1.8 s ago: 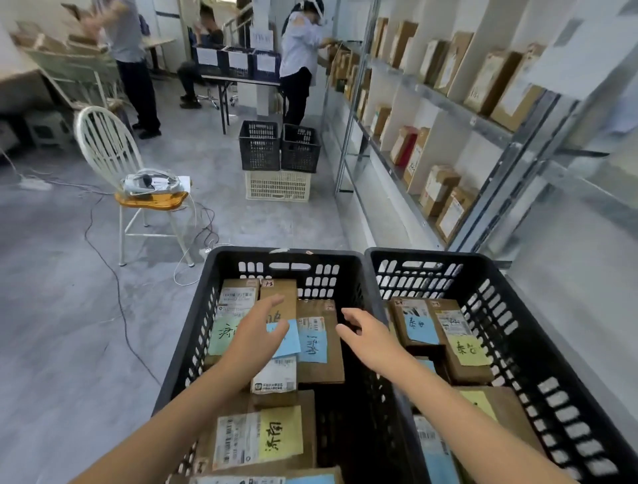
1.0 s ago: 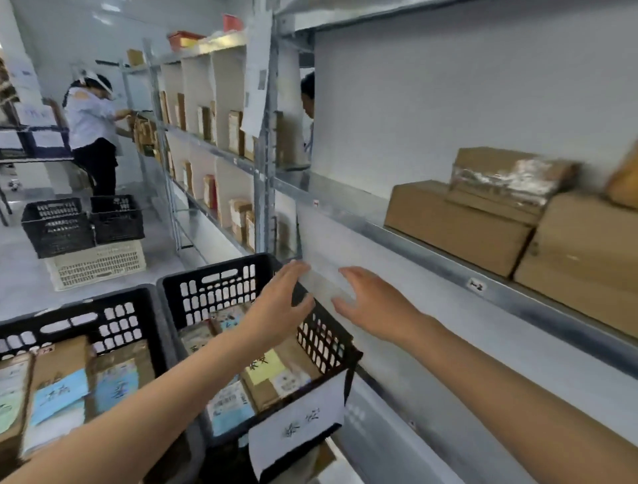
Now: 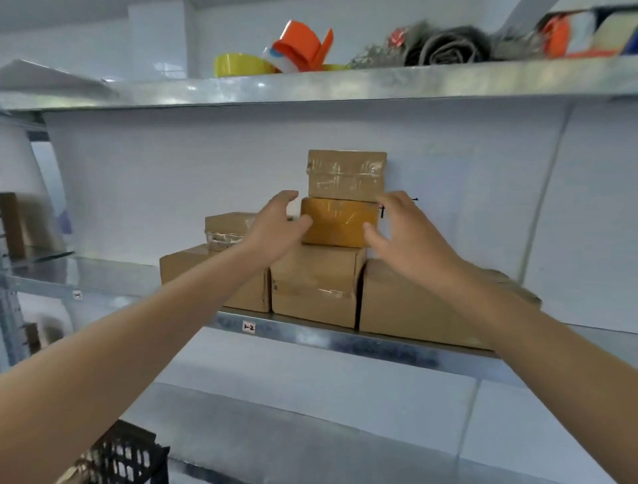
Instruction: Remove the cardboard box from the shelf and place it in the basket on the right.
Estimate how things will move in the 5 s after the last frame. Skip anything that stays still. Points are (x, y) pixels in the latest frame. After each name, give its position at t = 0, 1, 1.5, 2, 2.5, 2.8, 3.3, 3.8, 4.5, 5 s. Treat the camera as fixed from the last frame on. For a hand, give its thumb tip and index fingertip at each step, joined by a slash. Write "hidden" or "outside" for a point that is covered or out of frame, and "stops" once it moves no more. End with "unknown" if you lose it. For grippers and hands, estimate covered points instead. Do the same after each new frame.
small brown box with yellow note: (346, 176) (267, 191) (127, 337) outside outside outside outside hidden outside outside
left hand: (308, 214)/(297, 188) (229, 217)/(233, 204) (48, 364)/(63, 379) outside outside outside unknown
right hand: (362, 222)/(371, 195) (291, 218)/(304, 180) (173, 329)/(190, 338) (29, 465)/(37, 435) outside outside outside outside outside outside

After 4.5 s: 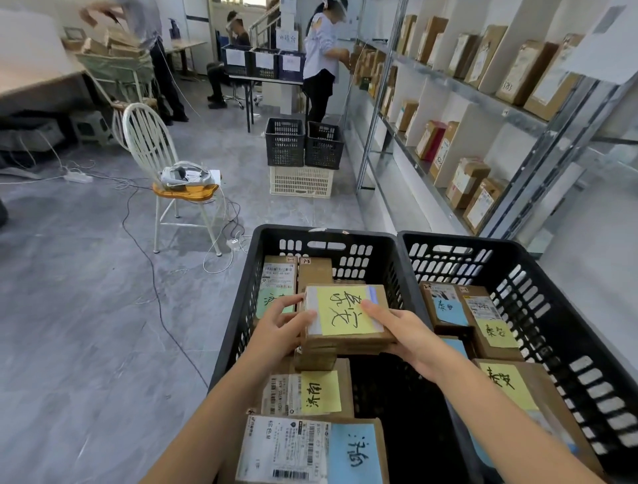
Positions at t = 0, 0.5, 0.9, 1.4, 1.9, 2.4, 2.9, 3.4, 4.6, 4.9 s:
small brown box with yellow note: (346, 317) (412, 299) (498, 293) (477, 271) (436, 286) (425, 285) (419, 284) (420, 291) (420, 291) hidden
left hand: (313, 314)/(308, 298) (352, 291)/(361, 282) (432, 292)/(438, 277) (453, 284)/(449, 271) (440, 278)/(427, 265) (449, 278)/(438, 262) (453, 281)/(447, 266) (449, 279)/(443, 263) outside unknown
right hand: (362, 305)/(355, 318) (433, 289)/(423, 299) (524, 285)/(509, 297) (499, 262)/(489, 264) (437, 276)/(425, 268) (413, 271)/(407, 266) (405, 287)/(395, 269) (454, 265)/(446, 260) outside unknown

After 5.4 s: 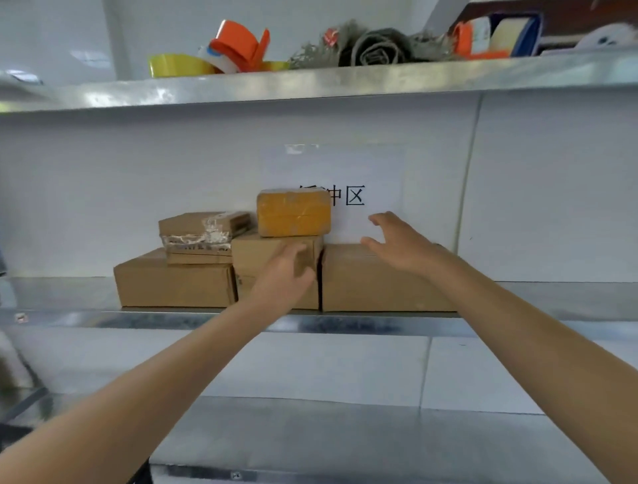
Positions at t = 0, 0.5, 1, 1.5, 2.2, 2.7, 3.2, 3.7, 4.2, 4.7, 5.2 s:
large flat box with blue note and 7786 label: (384, 279) (405, 276) (419, 273) (467, 226) (306, 246) (44, 382) outside outside outside outside outside
left hand: (308, 267)/(307, 242) (364, 262)/(347, 253) (357, 253)/(341, 261) (381, 216)/(372, 230) (179, 263)/(184, 261) outside outside unknown
right hand: (362, 236)/(369, 216) (439, 258)/(445, 269) (464, 249)/(463, 261) (520, 221)/(526, 223) (368, 220)/(366, 215) (156, 326)/(159, 318) outside outside outside outside outside

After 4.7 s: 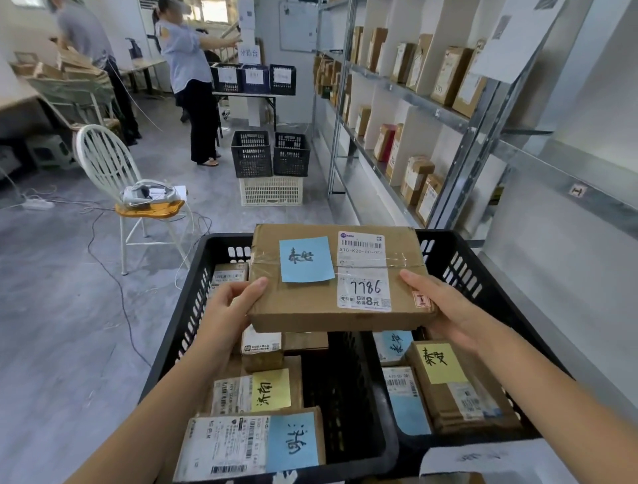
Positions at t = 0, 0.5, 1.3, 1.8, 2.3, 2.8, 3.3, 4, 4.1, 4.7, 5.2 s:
large flat box with blue note and 7786 label: (340, 276) (457, 238) (455, 250) (438, 294) (440, 280) (449, 337) (470, 382) (485, 394) stops
left hand: (265, 283)/(262, 288) (334, 254)/(339, 249) (401, 250)/(378, 235) (386, 267)/(368, 256) (395, 247)/(386, 241) (406, 297)/(397, 297) (431, 328)/(415, 332) (494, 338)/(488, 318) (529, 344)/(525, 315) outside unknown
right hand: (402, 276)/(394, 276) (507, 234)/(492, 239) (493, 222)/(482, 234) (480, 276)/(469, 290) (477, 254)/(466, 272) (485, 312)/(476, 328) (504, 353)/(497, 367) (573, 362)/(576, 348) (613, 367)/(618, 348) outside unknown

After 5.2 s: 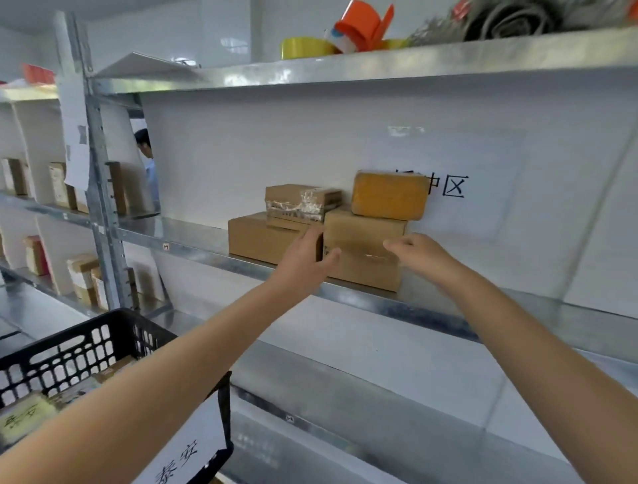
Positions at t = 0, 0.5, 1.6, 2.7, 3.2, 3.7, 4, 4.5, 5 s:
orange taped box with yellow note: (390, 196) (391, 195) (324, 276) (130, 339) (79, 341) (61, 311) (73, 308) (76, 360) (74, 370)
left hand: (340, 248)/(329, 226) (371, 204)/(360, 201) (275, 284)/(275, 270) (72, 368)/(93, 362) (62, 364)/(61, 387) (52, 339)/(31, 342) (12, 342)/(19, 338) (24, 365)/(23, 359) (30, 362)/(24, 357)
right hand: (387, 240)/(391, 248) (414, 213)/(410, 207) (354, 282)/(362, 267) (187, 355)/(192, 334) (138, 328)/(150, 325) (83, 317)/(102, 312) (90, 308)/(92, 309) (78, 360)/(84, 358) (77, 366)/(84, 368)

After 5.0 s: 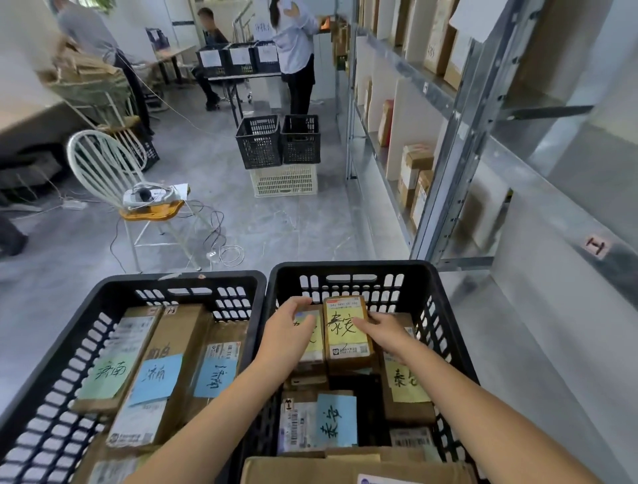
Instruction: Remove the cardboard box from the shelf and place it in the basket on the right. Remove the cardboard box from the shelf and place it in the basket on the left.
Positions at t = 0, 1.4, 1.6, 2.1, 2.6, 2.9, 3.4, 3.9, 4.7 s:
orange taped box with yellow note: (347, 330) hidden hidden hidden hidden hidden hidden (303, 372) (303, 372)
left hand: (309, 315)/(311, 296) outside unknown

